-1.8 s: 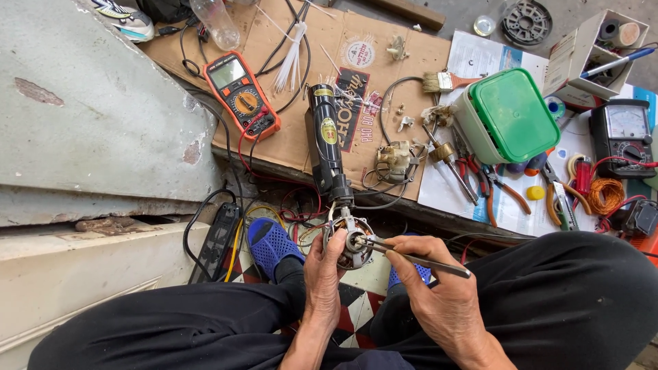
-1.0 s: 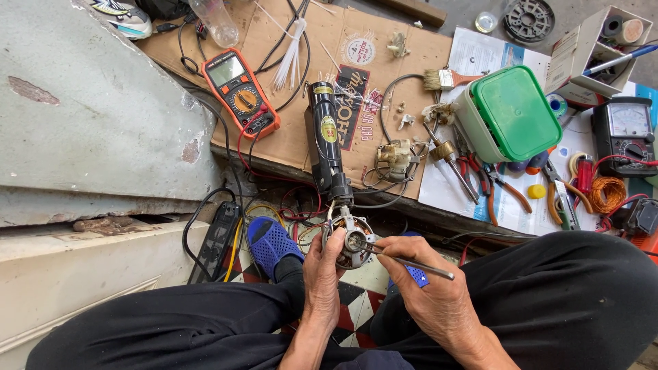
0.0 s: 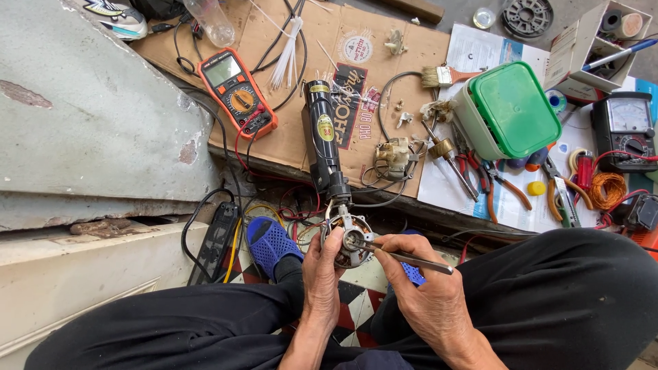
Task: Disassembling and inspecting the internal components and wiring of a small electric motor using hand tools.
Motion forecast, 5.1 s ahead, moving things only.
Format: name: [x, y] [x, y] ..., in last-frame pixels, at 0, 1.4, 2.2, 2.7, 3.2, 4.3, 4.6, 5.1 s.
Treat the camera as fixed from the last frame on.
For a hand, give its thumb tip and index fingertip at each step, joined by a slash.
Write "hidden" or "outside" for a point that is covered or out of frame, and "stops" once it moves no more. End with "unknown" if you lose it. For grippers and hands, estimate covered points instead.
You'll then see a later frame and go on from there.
metal tweezers: [406, 257] [393, 251] [398, 256] [394, 256] [394, 246] [389, 251] [445, 255] [435, 228]
left hand: [338, 233]/[340, 229] [346, 233]/[345, 228] [351, 236]/[352, 232] [350, 237]/[348, 228] [351, 234]/[350, 228] [351, 235]/[354, 231] [348, 235]/[352, 233] [317, 228]/[333, 232]
right hand: [380, 257]/[381, 244] [369, 246]/[370, 239] [375, 252]/[376, 246] [373, 252]/[369, 249] [371, 244]/[371, 237] [371, 249]/[373, 240] [419, 245]/[420, 238] [426, 217]/[423, 222]

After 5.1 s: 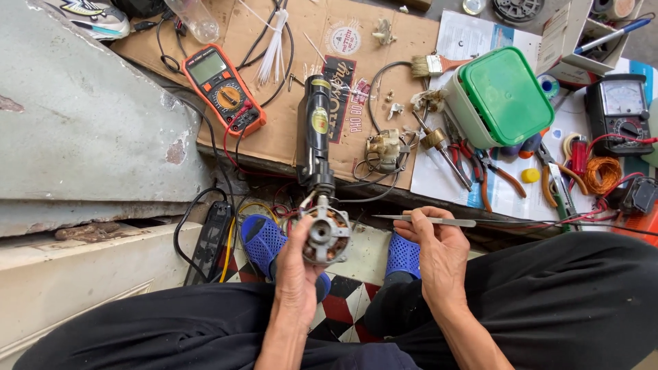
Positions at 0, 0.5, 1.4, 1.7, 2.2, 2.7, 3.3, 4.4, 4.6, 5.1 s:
metal tweezers: [426, 220] [386, 216] [382, 216] [391, 213] [394, 231] [398, 240] [382, 241] stops
left hand: [307, 224]/[324, 228] [296, 220]/[310, 219] [299, 222]/[313, 218] [298, 224]/[310, 216] [312, 226]/[305, 216] [312, 226]/[312, 217] [314, 226]/[319, 219] stops
right hand: [417, 209]/[414, 215] [374, 221]/[372, 219] [371, 223]/[369, 221] [378, 215]/[376, 215] [365, 231]/[370, 231] [370, 244]/[373, 234] [357, 245]/[356, 234] [362, 242]/[360, 237] [363, 243]/[365, 234] [359, 246]/[358, 237]

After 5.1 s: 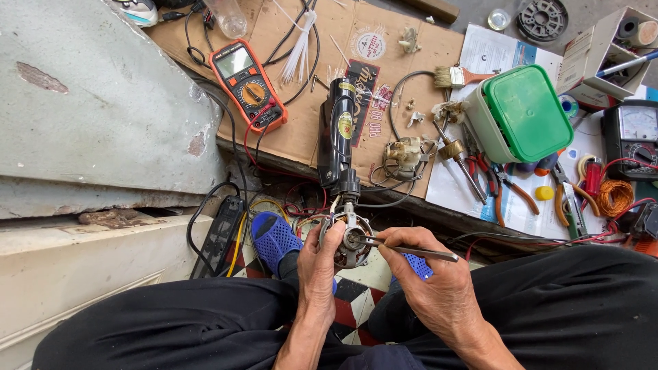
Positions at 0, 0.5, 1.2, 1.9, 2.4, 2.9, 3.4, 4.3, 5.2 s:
metal tweezers: [410, 250] [397, 252] [407, 243] [397, 241] [448, 249] [466, 227] [475, 70] [474, 89] [460, 92]
left hand: [339, 226]/[339, 220] [340, 228]/[334, 218] [336, 226]/[335, 221] [335, 226]/[336, 221] [336, 226]/[333, 219] [338, 217]/[317, 222] [318, 230]/[327, 237] [326, 240]/[340, 226] [333, 225]/[314, 226]
right hand: [383, 250]/[382, 241] [376, 246]/[374, 242] [382, 242]/[382, 237] [375, 242]/[373, 243] [418, 244]/[424, 242] [438, 221]/[446, 220] [456, 72]/[461, 67] [462, 88]/[459, 86] [444, 96]/[441, 94]

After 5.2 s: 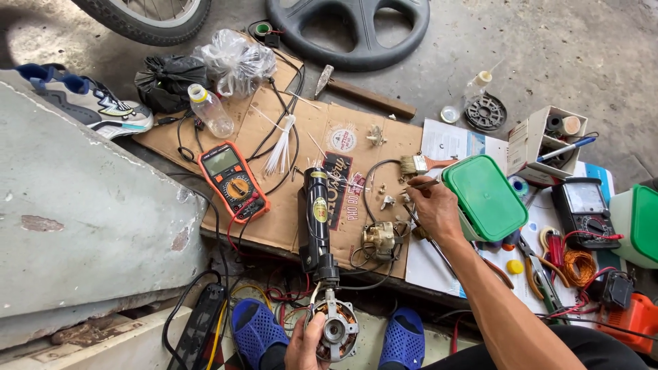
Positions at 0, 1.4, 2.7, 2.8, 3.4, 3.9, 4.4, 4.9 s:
metal tweezers: [423, 184] [404, 190] [403, 188] [405, 186] [406, 191] [450, 257] [388, 359] [388, 354]
left hand: [316, 315]/[296, 315] [322, 316]/[317, 309] [323, 317]/[317, 311] [323, 317]/[314, 310] [323, 315]/[319, 309] [324, 309]/[330, 299] [324, 321]/[327, 309] [326, 319]/[330, 309]
right hand: [409, 188]/[407, 185] [391, 193]/[391, 187] [393, 192]/[391, 185] [396, 189]/[393, 183] [393, 192]/[395, 189] [425, 248]/[426, 248] [365, 357]/[360, 343] [362, 353]/[356, 344]

